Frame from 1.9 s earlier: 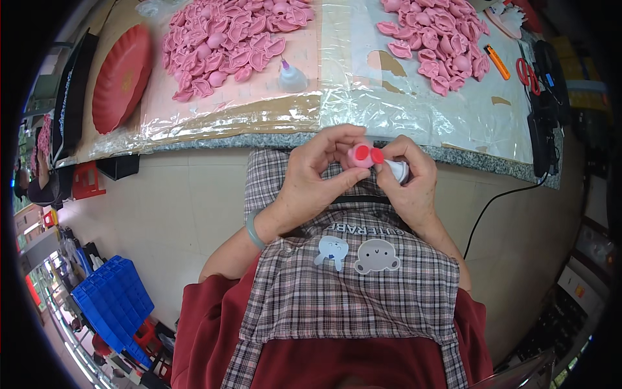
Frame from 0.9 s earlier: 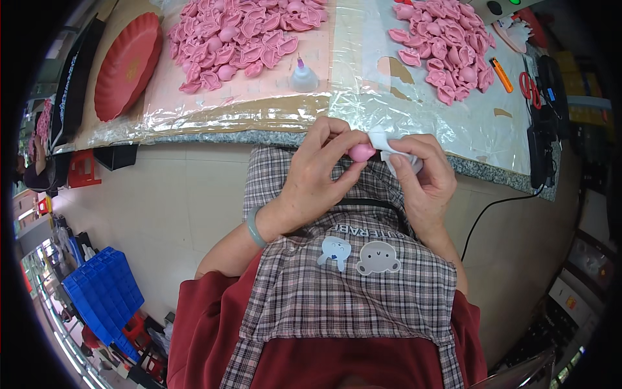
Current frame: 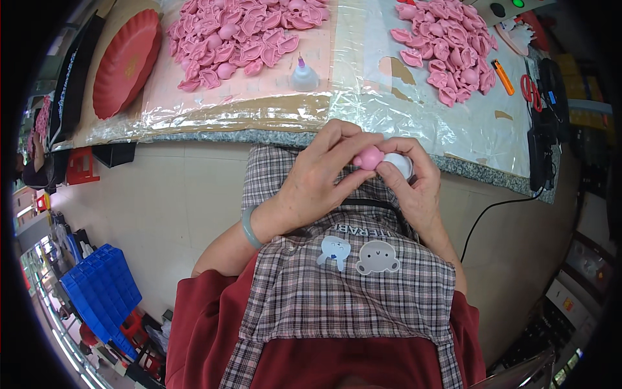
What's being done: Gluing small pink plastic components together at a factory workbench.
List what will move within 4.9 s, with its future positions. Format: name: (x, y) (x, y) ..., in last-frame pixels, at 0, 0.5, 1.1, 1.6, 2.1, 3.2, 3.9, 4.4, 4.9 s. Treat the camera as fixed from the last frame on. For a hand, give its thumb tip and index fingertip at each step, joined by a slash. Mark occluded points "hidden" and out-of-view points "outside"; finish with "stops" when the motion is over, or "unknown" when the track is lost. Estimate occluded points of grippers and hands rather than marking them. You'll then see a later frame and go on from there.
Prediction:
pink round toy body with red feet: (369, 158) (371, 162) (365, 160) (373, 162) (365, 158) (367, 174) (367, 173) (365, 167) (358, 158)
small white wiping cloth: (397, 165) (396, 172) (398, 175) (396, 182) (396, 182) (397, 187) (397, 183) (396, 181) (423, 160)
left hand: (371, 171)/(379, 141) (366, 172)/(378, 145) (369, 174)/(365, 139) (363, 166)/(375, 143) (367, 175)/(375, 143) (373, 184)/(375, 163) (373, 183)/(375, 163) (370, 176)/(374, 152) (360, 169)/(366, 144)
right hand: (379, 165)/(383, 144) (374, 168)/(383, 156) (374, 170)/(382, 154) (364, 180)/(389, 159) (375, 176)/(389, 159) (379, 178)/(383, 169) unknown

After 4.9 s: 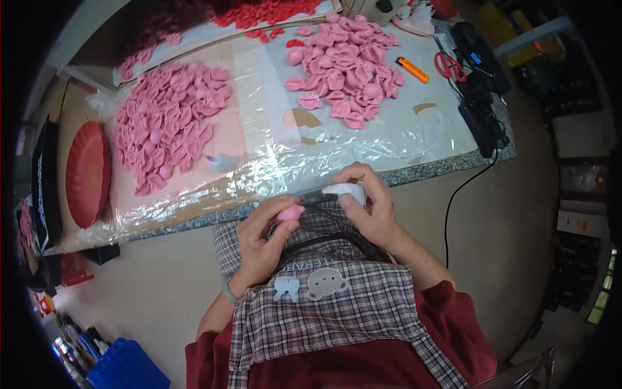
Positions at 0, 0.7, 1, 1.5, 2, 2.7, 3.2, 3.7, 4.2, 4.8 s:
pink round toy body with red feet: (290, 213) (299, 180) (296, 179) (289, 178) (288, 181) (286, 185) (287, 185) (288, 184) stops
small white wiping cloth: (347, 192) (401, 120) stops
left hand: (295, 221)/(292, 199) (303, 185)/(303, 169) (302, 187)/(301, 169) (298, 183)/(290, 169) (295, 185)/(286, 170) (295, 196)/(288, 174) (297, 194)/(290, 172) (297, 193)/(291, 172) (298, 193)/(292, 170) (297, 190)/(291, 166)
right hand: (342, 195)/(340, 179) (424, 92)/(422, 85) (456, 26)/(454, 21) outside (423, 1)/outside (415, 14)/(413, 10) (416, 14)/(412, 10) (420, 11)/(418, 9) (429, 9)/(425, 5) (417, 29)/(424, 19)

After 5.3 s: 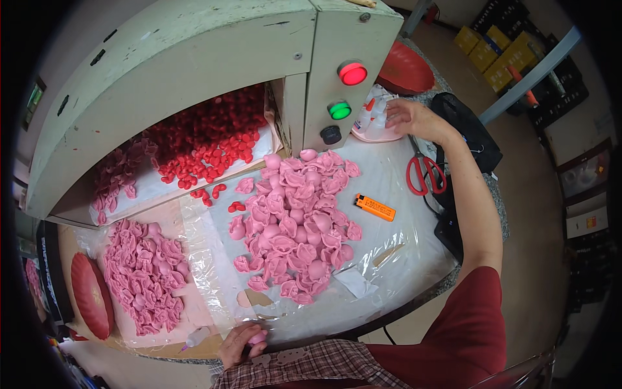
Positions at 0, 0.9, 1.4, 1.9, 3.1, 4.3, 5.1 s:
pink round toy body with red feet: (258, 337) (252, 336) (248, 335) (245, 334) (256, 344) (253, 373) (253, 370)
small red scraper blade: hidden hidden hidden hidden (347, 302) (259, 369) (272, 365)
left hand: (267, 342)/(258, 328) (262, 340)/(252, 327) (254, 337)/(245, 322) (249, 334)/(242, 321) (260, 350)/(258, 340) (261, 377)/(250, 365) (261, 376)/(251, 363)
right hand: (393, 130)/(385, 110) (387, 104)/(387, 92) (382, 106)/(378, 92) (380, 109)/(375, 92) (351, 306)/(339, 295) (261, 370)/(261, 366) (275, 363)/(274, 362)

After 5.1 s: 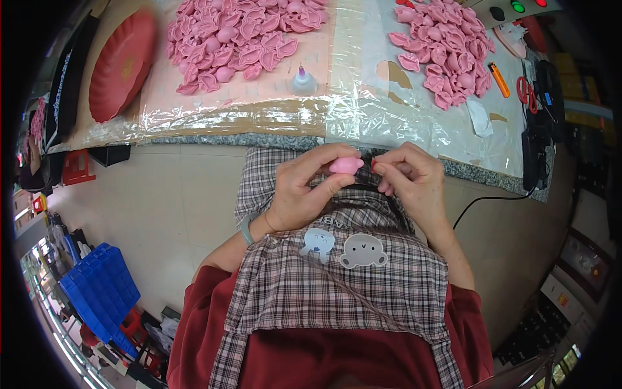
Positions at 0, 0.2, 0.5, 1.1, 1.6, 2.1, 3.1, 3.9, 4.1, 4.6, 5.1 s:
pink round toy body with red feet: (346, 165) (348, 165) (349, 163) (346, 160) (345, 158) (345, 154) (345, 162) (348, 161) (345, 157) (344, 153) (336, 147)
small red scraper blade: (374, 165) (364, 162) (379, 159) (372, 157) (371, 158) (359, 175) (361, 163) (370, 162) (371, 154) (378, 160) (386, 151)
left hand: (351, 179)/(352, 153) (351, 178)/(352, 152) (351, 177)/(353, 150) (351, 173)/(353, 147) (350, 171)/(351, 146) (346, 163)/(350, 141) (349, 175)/(356, 146) (335, 169)/(354, 143) (336, 164)/(354, 141) (332, 154)/(352, 135) (316, 134)/(350, 127)
right hand: (381, 163)/(380, 161) (373, 161)/(373, 158) (380, 164)/(379, 159) (379, 162)/(377, 155) (374, 165)/(371, 158) (369, 176)/(364, 171) (371, 161)/(370, 154) (378, 156)/(377, 152) (378, 152)/(376, 145) (384, 157)/(381, 153) (391, 150)/(381, 141)

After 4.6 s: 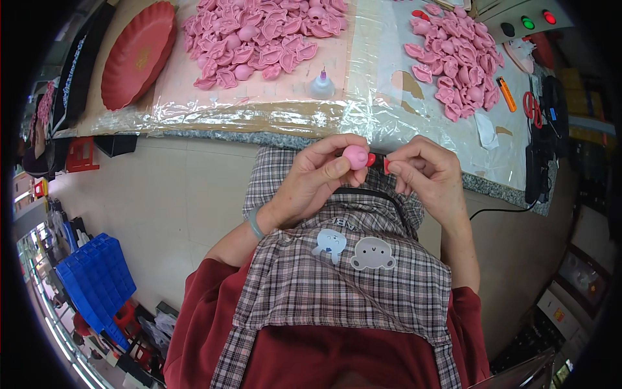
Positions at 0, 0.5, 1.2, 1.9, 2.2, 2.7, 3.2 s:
pink round toy body with red feet: (357, 158) (350, 151) (354, 157) (214, 88) (146, 69) (145, 59) (145, 59)
small red scraper blade: (387, 166) (395, 158) (400, 161) (404, 166) (408, 166) (428, 164) (499, 136)
left hand: (344, 158)/(363, 141) (330, 138)/(361, 133) (338, 143)/(363, 135) (210, 95)/(205, 77) (144, 70)/(141, 58) (281, 57)/(288, 38) (297, 57)/(303, 42)
right hand: (393, 164)/(390, 160) (400, 157)/(391, 148) (405, 158)/(392, 148) (415, 164)/(408, 156) (414, 165)/(410, 153) (432, 166)/(428, 158) (503, 134)/(503, 129)

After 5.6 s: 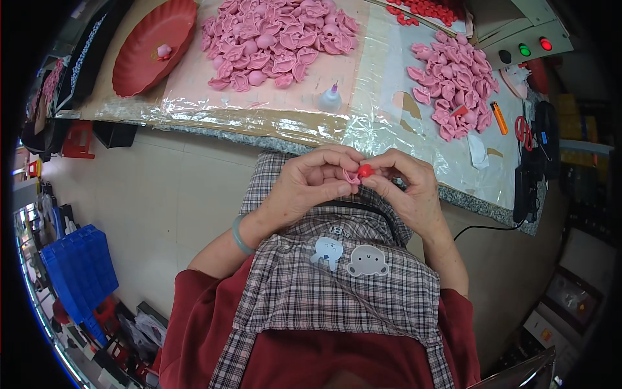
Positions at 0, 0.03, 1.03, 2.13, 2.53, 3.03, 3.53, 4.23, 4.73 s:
small red scraper blade: (460, 111) (460, 111) (460, 111) (460, 111) (460, 111) (460, 111) (463, 111) (426, 153) (422, 149)
pink plastic half shell: (352, 178) (351, 177) (355, 175) (352, 180) (357, 189) (355, 173) (351, 168) (355, 167) (341, 159)
red plastic feet piece: (365, 171) (364, 171) (365, 171) (364, 180) (364, 193) (355, 185) (348, 179) (354, 180) (341, 173)
left hand: (347, 180)/(354, 171) (347, 179)/(354, 169) (351, 177)/(356, 169) (348, 182)/(352, 174) (354, 189)/(357, 178) (346, 173)/(362, 161) (340, 165)/(355, 153) (343, 166)/(361, 155) (327, 160)/(349, 145)
right hand: (368, 178)/(368, 165) (366, 178)/(366, 165) (366, 184)/(367, 166) (359, 187)/(364, 170) (363, 193)/(367, 180) (361, 186)/(367, 172) (443, 135)/(442, 118) (437, 154)/(436, 145) (341, 116)/(347, 86)

